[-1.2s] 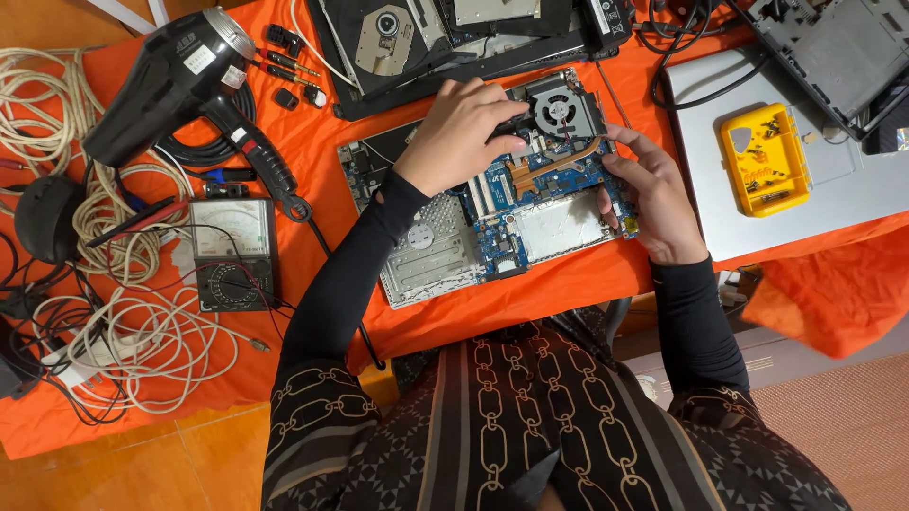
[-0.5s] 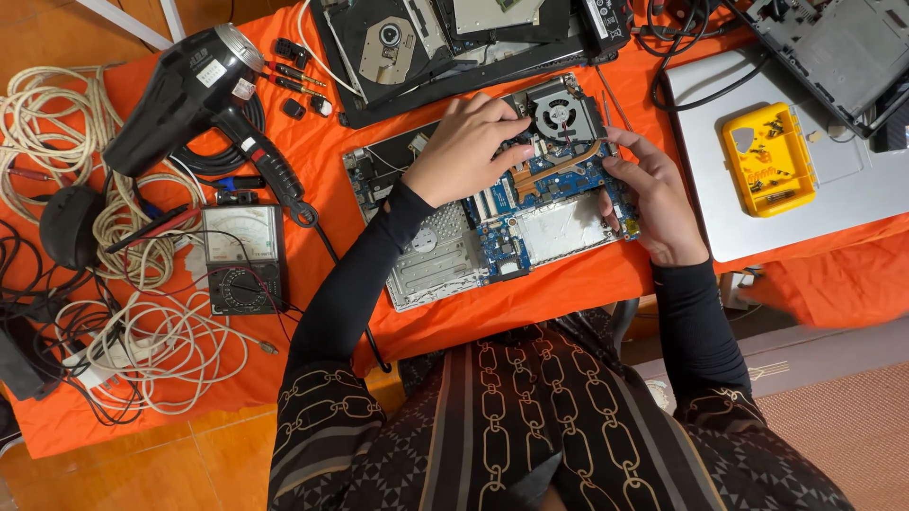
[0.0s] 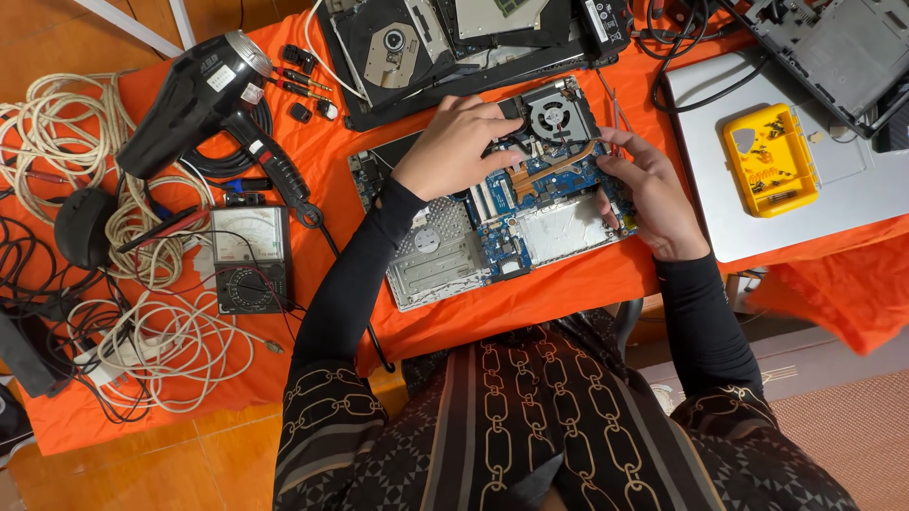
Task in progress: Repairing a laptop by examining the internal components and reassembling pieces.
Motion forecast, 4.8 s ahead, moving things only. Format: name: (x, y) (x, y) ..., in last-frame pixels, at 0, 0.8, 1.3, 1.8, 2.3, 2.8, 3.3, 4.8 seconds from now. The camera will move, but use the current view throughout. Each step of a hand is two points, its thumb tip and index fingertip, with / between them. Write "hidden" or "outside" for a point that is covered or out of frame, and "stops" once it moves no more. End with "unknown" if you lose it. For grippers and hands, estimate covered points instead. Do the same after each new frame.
blue laptop motherboard with copper heat pipe: (533, 186) (517, 185) (508, 189) stops
left hand: (521, 158)/(518, 124) (468, 216)/(461, 138) (445, 205)/(437, 171) (445, 203)/(434, 170) (442, 199)/(433, 168) (439, 200)/(432, 167) (432, 192)/(425, 172) (425, 188)/(416, 172)
right hand: (605, 158)/(593, 136) (595, 161)/(595, 131) (587, 169)/(587, 137) (591, 166)/(596, 136) (589, 166)/(590, 138) (589, 168)/(591, 139) (593, 165)/(594, 135) (593, 161)/(595, 131)

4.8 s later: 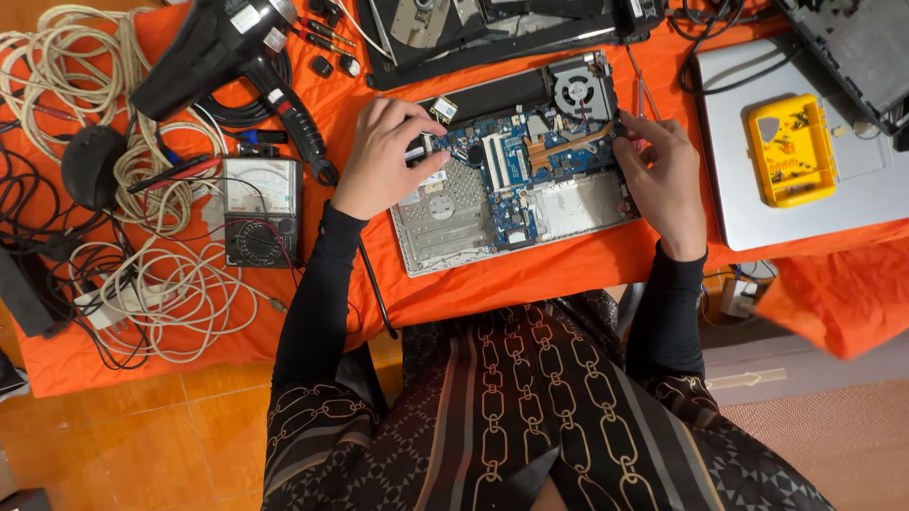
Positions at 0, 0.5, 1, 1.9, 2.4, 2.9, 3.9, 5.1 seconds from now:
left hand: (445, 155)/(437, 137) (446, 161)/(438, 144) (422, 176)/(412, 127) (465, 186)/(444, 156) (467, 181)/(445, 175) (467, 170)/(447, 171) (463, 165)/(449, 159) (488, 220)/(510, 185)

